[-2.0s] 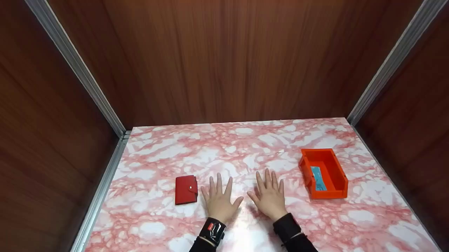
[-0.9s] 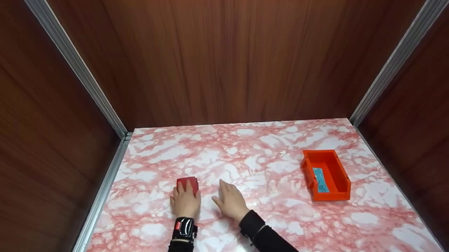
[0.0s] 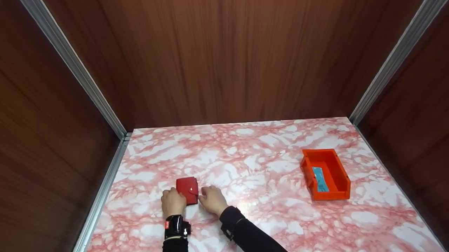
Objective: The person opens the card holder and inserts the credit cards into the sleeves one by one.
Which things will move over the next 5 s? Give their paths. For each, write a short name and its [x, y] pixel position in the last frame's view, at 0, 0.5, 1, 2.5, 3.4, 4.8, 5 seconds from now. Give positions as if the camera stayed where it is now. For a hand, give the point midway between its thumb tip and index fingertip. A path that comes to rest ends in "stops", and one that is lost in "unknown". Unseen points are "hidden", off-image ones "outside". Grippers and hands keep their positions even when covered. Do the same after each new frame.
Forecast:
red card holder: [187, 190] [187, 190] [193, 189] [248, 179] stops
left hand: [181, 190] [183, 191] [188, 188] [244, 178] stops
right hand: [205, 195] [203, 193] [207, 188] [264, 180] [262, 180] [259, 176] [259, 176]

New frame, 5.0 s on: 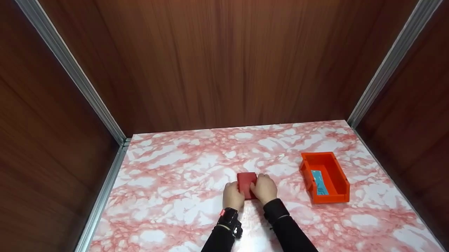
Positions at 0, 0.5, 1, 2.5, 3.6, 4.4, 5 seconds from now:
left hand: [245, 186] [245, 186] [245, 185] [245, 185] [246, 180] [259, 182] [257, 181]
right hand: [259, 180] [259, 179] [259, 179] [271, 179] stops

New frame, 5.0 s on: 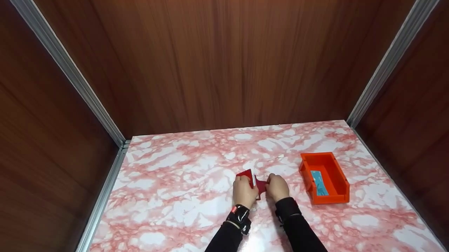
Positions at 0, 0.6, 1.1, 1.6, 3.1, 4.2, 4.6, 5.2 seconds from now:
red card holder: [253, 183] [249, 187] [244, 187] [241, 188] [239, 189] stops
left hand: [256, 182] [245, 181] [232, 182] [224, 187] [222, 190] stops
right hand: [272, 182] [271, 182] [272, 182] [271, 182] [269, 181] [254, 177] [254, 178] [251, 181]

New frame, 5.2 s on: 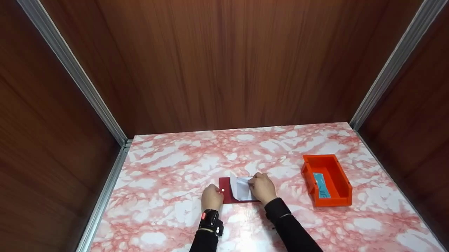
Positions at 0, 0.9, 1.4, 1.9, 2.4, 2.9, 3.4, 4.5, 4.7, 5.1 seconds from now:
right hand: [253, 182] [240, 186] [240, 188] [240, 188] [241, 188] [240, 188] [241, 189] [292, 164] [305, 162] [323, 165]

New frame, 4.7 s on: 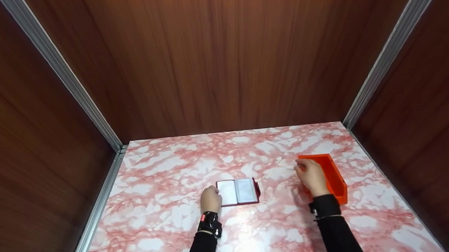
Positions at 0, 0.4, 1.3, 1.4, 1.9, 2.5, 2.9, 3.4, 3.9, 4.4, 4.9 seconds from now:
teal credit card: [317, 185] [317, 185] [315, 183] [315, 183] [315, 183] [316, 185] [317, 185] [318, 185] [319, 184] [321, 177] [319, 168]
right hand: [300, 162] [318, 165] [320, 175] [319, 176] [318, 176] [319, 175] [319, 175] [320, 175] [323, 174] [329, 164] [328, 154]

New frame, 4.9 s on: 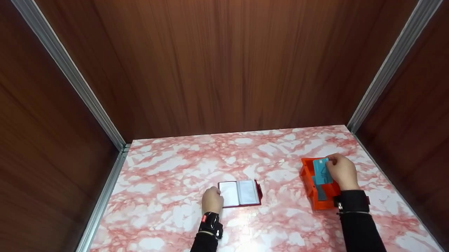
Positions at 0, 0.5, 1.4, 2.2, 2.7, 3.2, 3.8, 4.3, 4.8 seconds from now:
red card holder: [239, 193] [238, 193] [239, 194] [235, 194] [232, 194] [231, 194] stops
teal credit card: [323, 172] [303, 169] [261, 184] [245, 190] [242, 189] [241, 191] [240, 193] stops
right hand: [332, 158] [311, 155] [269, 172] [254, 178] [251, 178] [250, 179] [249, 181] stops

